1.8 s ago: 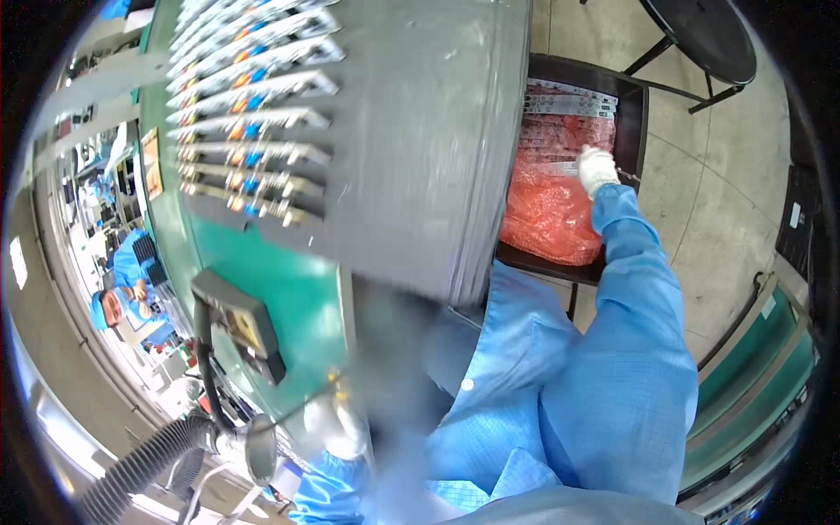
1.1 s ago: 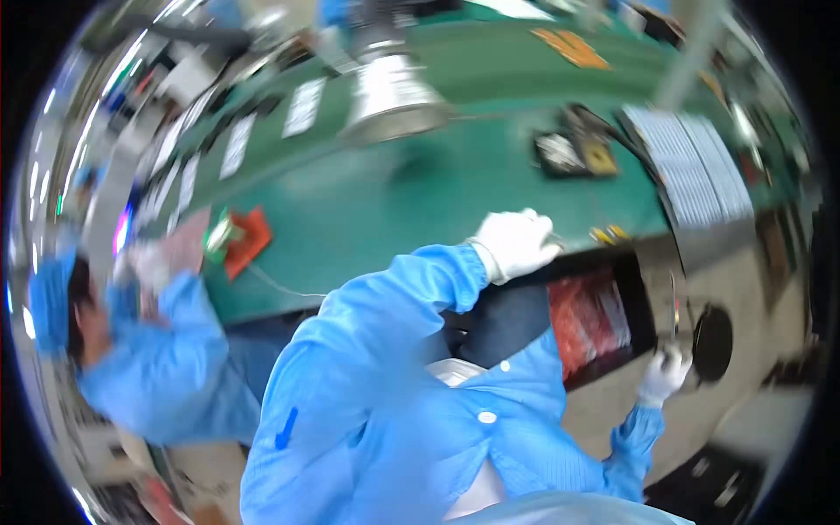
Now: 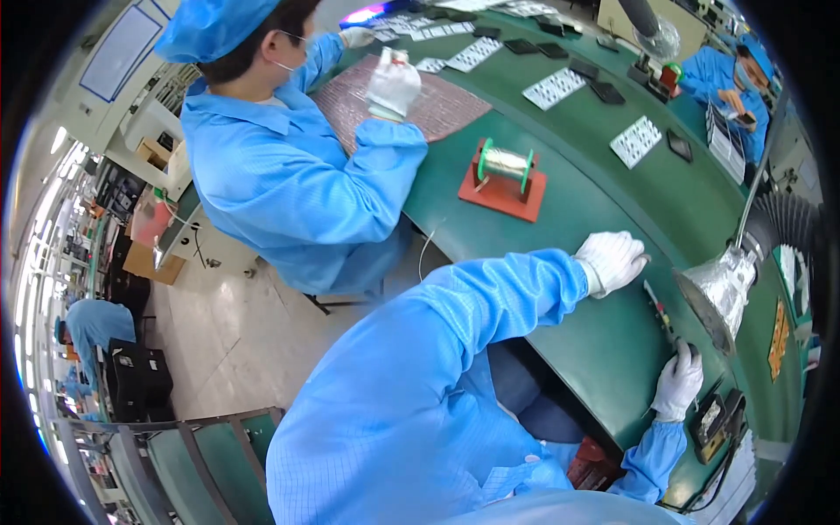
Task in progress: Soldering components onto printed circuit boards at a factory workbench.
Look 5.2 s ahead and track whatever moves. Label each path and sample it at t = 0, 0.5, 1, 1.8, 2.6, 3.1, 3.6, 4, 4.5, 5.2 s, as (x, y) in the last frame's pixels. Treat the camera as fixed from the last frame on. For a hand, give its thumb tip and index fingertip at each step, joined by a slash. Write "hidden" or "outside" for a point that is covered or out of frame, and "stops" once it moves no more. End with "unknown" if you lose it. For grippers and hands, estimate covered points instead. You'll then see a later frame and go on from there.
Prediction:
long narrow white circuit board strip: (664, 319) (667, 323) (659, 328) (657, 333) (655, 321) (652, 313) (650, 312) (652, 300) (653, 305) (614, 338)
black-handled soldering iron: (735, 413) (735, 413) (735, 413) (735, 413) (735, 413) (735, 413) (735, 413) (735, 413) (735, 413) (738, 432)
thin silver solder wire: (646, 253) (650, 253) (649, 252) (646, 250) (633, 230) (621, 209) (617, 205) (610, 193) (614, 194) (561, 267)
left hand: (642, 261)/(629, 255) (648, 267)/(634, 257) (644, 294)/(636, 287) (633, 284)/(633, 270) (623, 258)/(622, 250) (609, 240)/(613, 232) (605, 235)/(608, 228) (598, 220)/(604, 213) (602, 219)/(607, 213) (600, 292)/(626, 290)
right hand: (680, 358)/(683, 339) (680, 360)/(682, 347) (672, 367)/(676, 348) (673, 376)/(689, 358) (675, 375)/(691, 357) (674, 373)/(693, 357) (673, 371)/(694, 358) (684, 369)/(700, 363) (682, 374)/(699, 366) (709, 474)/(730, 455)

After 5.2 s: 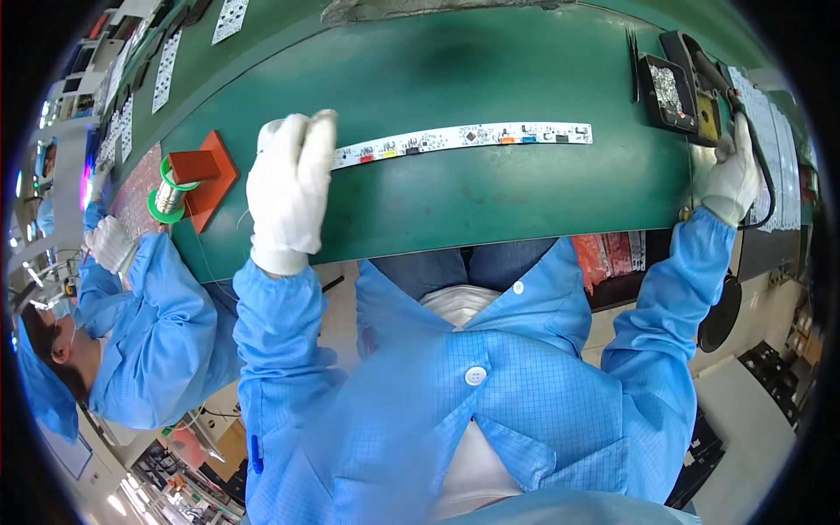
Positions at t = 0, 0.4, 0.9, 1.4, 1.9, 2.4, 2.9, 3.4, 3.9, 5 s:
long narrow white circuit board strip: (455, 136) (455, 136) (455, 136) (455, 136) (455, 136) (455, 136) (394, 161) (388, 168) (392, 176) (377, 173)
black-handled soldering iron: (715, 79) (732, 136) (596, 128) (562, 128) (565, 126) (590, 117) (632, 128) (603, 129) (617, 132) (615, 111)
thin silver solder wire: (244, 217) (481, 140) (482, 143) (465, 140) (468, 140) (475, 143) (257, 253) (236, 181) (236, 186) (214, 193)
left hand: (326, 152)/(338, 116) (471, 148)/(459, 143) (462, 155)/(462, 147) (451, 159)/(440, 147) (455, 152)/(445, 144) (460, 152)/(454, 144) (300, 186)/(298, 186) (269, 187)/(265, 185) (255, 208)/(238, 202) (266, 215)/(241, 207)
right hand: (730, 151)/(733, 114) (728, 136)/(728, 117) (585, 124)/(585, 117) (543, 125)/(544, 126) (554, 125)/(555, 118) (575, 118)/(574, 110) (610, 123)/(617, 107) (573, 127)/(586, 107) (591, 139)/(611, 116) (601, 140)/(625, 118)

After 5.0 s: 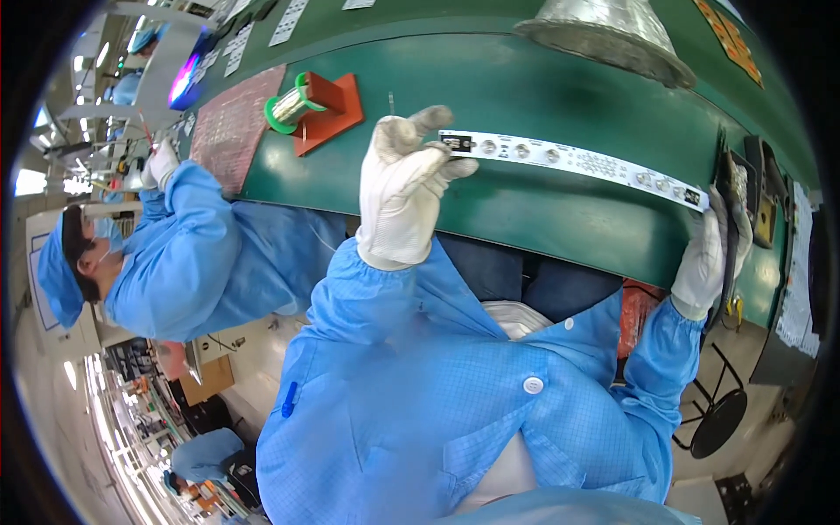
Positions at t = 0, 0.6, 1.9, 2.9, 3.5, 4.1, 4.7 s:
long narrow white circuit board strip: (581, 161) (574, 157) (558, 165) outside outside (513, 248) (676, 296)
black-handled soldering iron: (726, 197) (720, 201) (698, 205) (683, 210) (676, 206) (664, 227) (717, 359)
thin silver solder wire: (391, 105) (390, 109) (404, 115) outside (361, 40) (315, 187) (646, 151)
left hand: (439, 153)/(410, 134) (427, 145)/(408, 135) (435, 148)/(425, 147) (386, 1)/(376, 2) (391, 51)/(387, 48) (370, 231)/(359, 219) (647, 207)/(633, 195)
right hand: (712, 217)/(732, 204) (708, 210)/(725, 197) (684, 197)/(692, 178) (668, 196)/(672, 182) (659, 197)/(665, 184) (632, 238)/(654, 216) (696, 363)/(717, 351)

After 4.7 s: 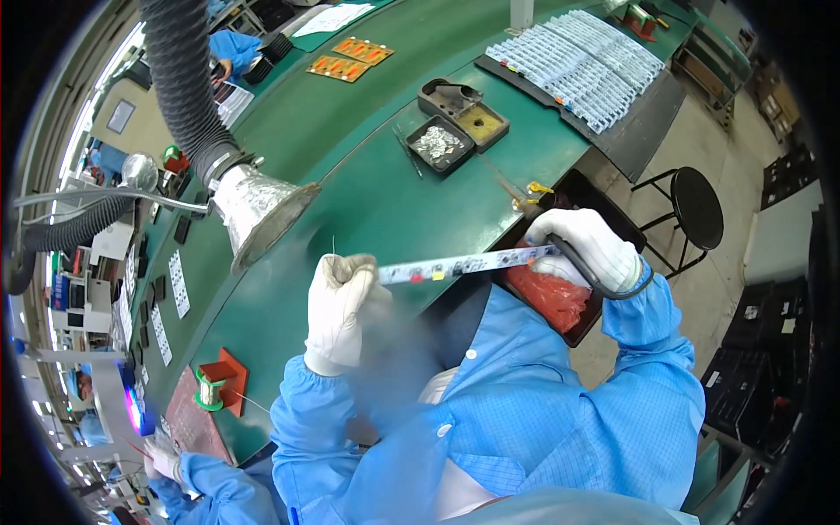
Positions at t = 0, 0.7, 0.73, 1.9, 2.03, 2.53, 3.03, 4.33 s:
long narrow white circuit board strip: (462, 265) (524, 78) (523, 78) hidden hidden hidden hidden hidden
black-handled soldering iron: (551, 238) (563, 96) (562, 96) (370, 82) (347, 99) (351, 68) (377, 28) (409, 188)
thin silver solder wire: (333, 245) (355, 243) (356, 243) (319, 264) (330, 263) (342, 263) (337, 261) (351, 279)
wide white circuit board panel with orange reverse: (337, 68) (337, 68) (337, 68) (337, 68) (337, 68) (332, 69) (352, 85) (327, 261)
left hand: (366, 267)/(362, 269) (370, 252)/(350, 262) (370, 252)/(350, 263) (321, 272)/(317, 277) (329, 269)/(324, 276) (335, 273)/(328, 281) (333, 271)/(325, 278) (352, 287)/(340, 279)
right hand: (542, 264)/(539, 237) (562, 103)/(554, 91) (562, 103)/(554, 92) (361, 93)/(354, 76) (345, 100)/(341, 84) (351, 80)/(346, 70) (359, 34)/(344, 21) (409, 194)/(408, 179)

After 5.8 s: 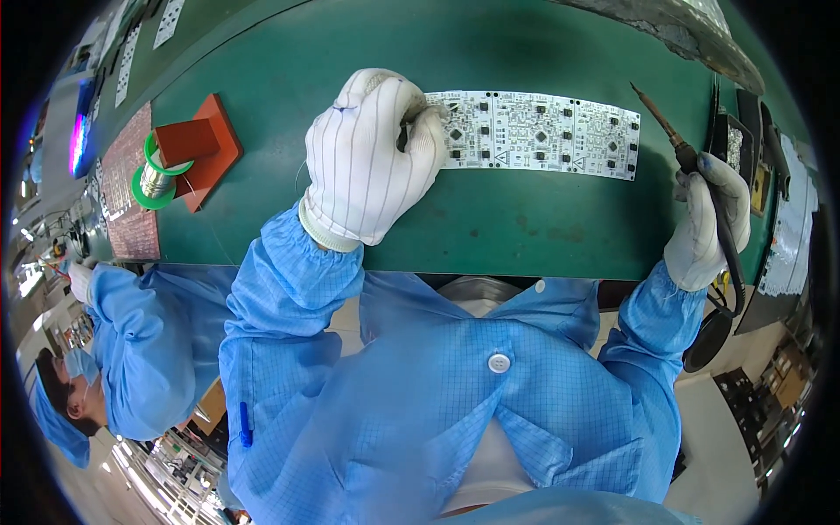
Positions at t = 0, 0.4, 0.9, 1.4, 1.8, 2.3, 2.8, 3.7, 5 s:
black-handled soldering iron: (696, 168) (690, 163) (700, 162) (697, 169) (686, 143) (709, 146) (713, 153) (721, 175) (656, 133)
thin silver solder wire: (436, 105) (431, 104) (438, 97) (456, 81) (451, 70) (415, 57) (355, 66) (351, 48) (510, 131)
wide white circuit board panel with orange reverse: (528, 131) (538, 131) (546, 130) (561, 150) (539, 144) (549, 127) (540, 108) (541, 156) (514, 148)
left hand: (425, 116)/(418, 111) (419, 114)/(409, 108) (425, 110)/(410, 108) (460, 117)/(424, 120) (442, 124)/(406, 105) (410, 121)/(387, 105) (403, 132)/(341, 117) (396, 132)/(346, 119) (494, 135)/(481, 135)
right hand: (695, 177)/(703, 159) (696, 174)/(697, 153) (705, 167)/(708, 145) (675, 139)/(683, 127) (659, 139)/(667, 123) (669, 149)/(690, 124) (666, 156)/(699, 130) (673, 182)/(707, 154) (639, 119)/(633, 112)

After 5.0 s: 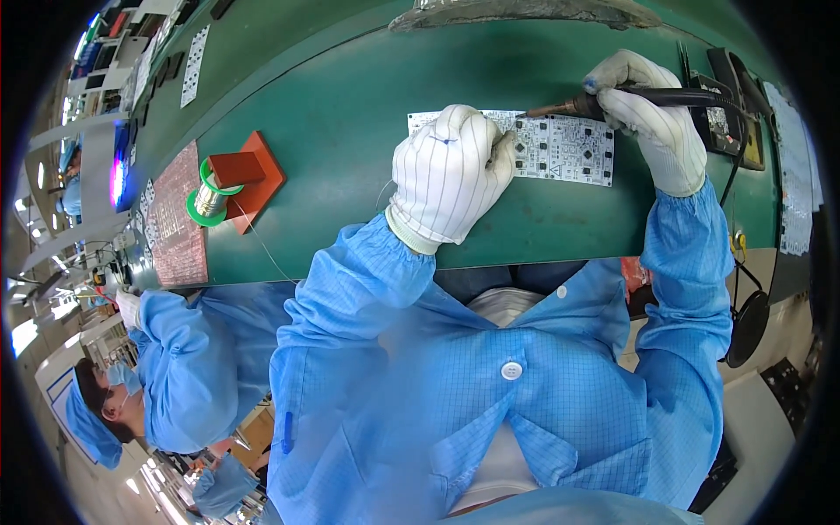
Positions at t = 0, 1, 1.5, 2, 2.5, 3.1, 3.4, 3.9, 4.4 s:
black-handled soldering iron: (623, 101) (639, 107) (634, 109) (637, 108) (663, 108) (752, 197) (739, 183) (730, 171) (735, 186)
thin silver solder wire: (509, 133) (522, 96) (520, 93) (520, 95) (525, 86) (326, 131) (294, 19) (402, 92) (395, 173)
wide white circuit board panel with orange reverse: (514, 146) (514, 146) (514, 146) (514, 146) (514, 146) (371, 152) (334, 26) outside outside
left hand: (498, 139)/(486, 140) (511, 154)/(502, 123) (508, 151)/(499, 124) (507, 149)/(500, 124) (515, 142)/(510, 116) (343, 184)/(353, 148) (312, 24)/(323, 17) outside outside
right hand: (605, 93)/(601, 90) (625, 111)/(611, 98) (609, 114)/(606, 100) (613, 115)/(609, 99) (654, 114)/(645, 100) (745, 170)/(746, 156) (732, 163)/(733, 149) (723, 163)/(725, 147) (725, 159)/(728, 143)

